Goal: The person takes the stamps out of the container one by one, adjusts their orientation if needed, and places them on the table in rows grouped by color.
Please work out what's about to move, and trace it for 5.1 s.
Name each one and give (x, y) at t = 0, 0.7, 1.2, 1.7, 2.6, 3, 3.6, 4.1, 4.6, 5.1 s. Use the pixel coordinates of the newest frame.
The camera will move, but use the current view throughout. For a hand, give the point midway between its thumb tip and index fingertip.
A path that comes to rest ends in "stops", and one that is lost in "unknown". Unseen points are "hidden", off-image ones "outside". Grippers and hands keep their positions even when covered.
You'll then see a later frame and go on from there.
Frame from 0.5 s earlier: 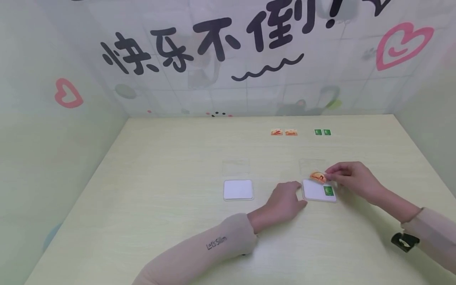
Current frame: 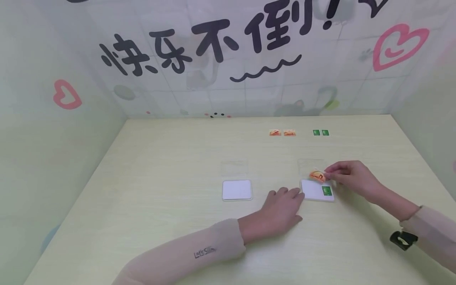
orange stamp: (318, 176) (313, 171) (312, 167) (310, 164) (305, 160) (304, 157) (304, 155) (301, 154) (297, 151) (293, 147)
left hand: (295, 207) (298, 215) (298, 215) (300, 216) (306, 216) (306, 217) (306, 217) (301, 219) (300, 217) (298, 220)
right hand: (319, 174) (315, 169) (312, 165) (310, 162) (306, 157) (304, 156) (304, 153) (302, 152) (297, 148) (293, 145)

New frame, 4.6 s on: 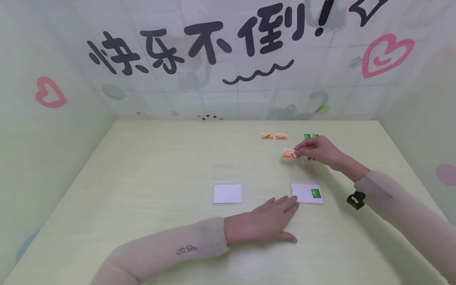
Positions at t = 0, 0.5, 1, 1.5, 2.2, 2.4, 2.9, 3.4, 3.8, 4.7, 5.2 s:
orange stamp: (289, 154) (285, 150) (281, 147) (277, 144) (273, 140) (273, 139) (270, 137) (270, 136) (267, 135) (262, 134) (257, 133)
right hand: (289, 152) (284, 148) (280, 145) (275, 141) (272, 138) (271, 137) (270, 135) (268, 133) (266, 132) (259, 131) (255, 130)

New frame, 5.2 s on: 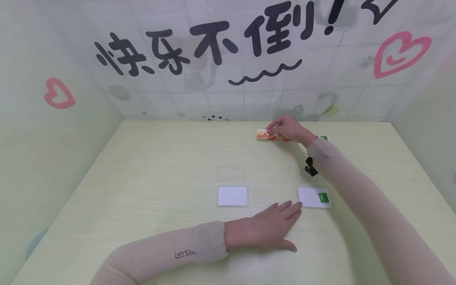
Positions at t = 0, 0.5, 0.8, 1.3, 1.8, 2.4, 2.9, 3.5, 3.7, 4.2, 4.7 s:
right hand: (261, 131) (259, 132) (260, 133) (259, 134) (258, 134) (258, 132) (262, 132) (268, 136) (269, 137) (273, 142) (278, 146)

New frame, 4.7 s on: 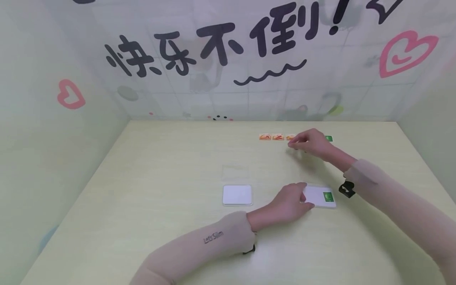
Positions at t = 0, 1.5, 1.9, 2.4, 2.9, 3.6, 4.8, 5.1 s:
right hand: (283, 145) (307, 167) (314, 176) (320, 183) (323, 188) (323, 193) stops

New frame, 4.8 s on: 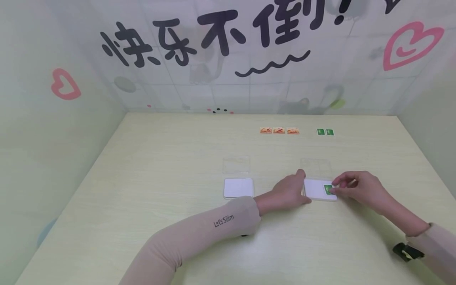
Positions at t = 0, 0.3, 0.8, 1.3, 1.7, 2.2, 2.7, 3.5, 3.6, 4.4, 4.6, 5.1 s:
green stamp: (329, 190) (329, 190) (330, 189) (330, 190) (329, 190) (329, 189) (330, 187) (331, 183) (331, 183) (332, 177) (332, 174) (332, 169)
right hand: (325, 189) (325, 189) (324, 189) (325, 189) (325, 189) (325, 189) (326, 186) (325, 181) (325, 180) (326, 175) (327, 172) (327, 167)

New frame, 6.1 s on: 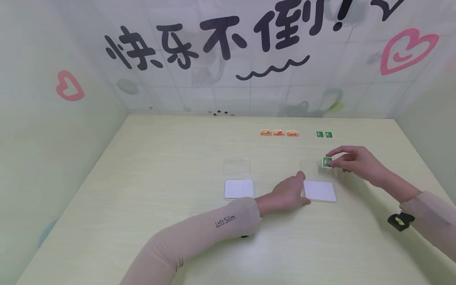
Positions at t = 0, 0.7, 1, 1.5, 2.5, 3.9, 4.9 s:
green stamp: (327, 162) (325, 156) (323, 154) (323, 150) (322, 147) (320, 142) (321, 137)
right hand: (322, 160) (319, 154) (318, 152) (317, 148) (317, 144) (313, 139) (314, 133)

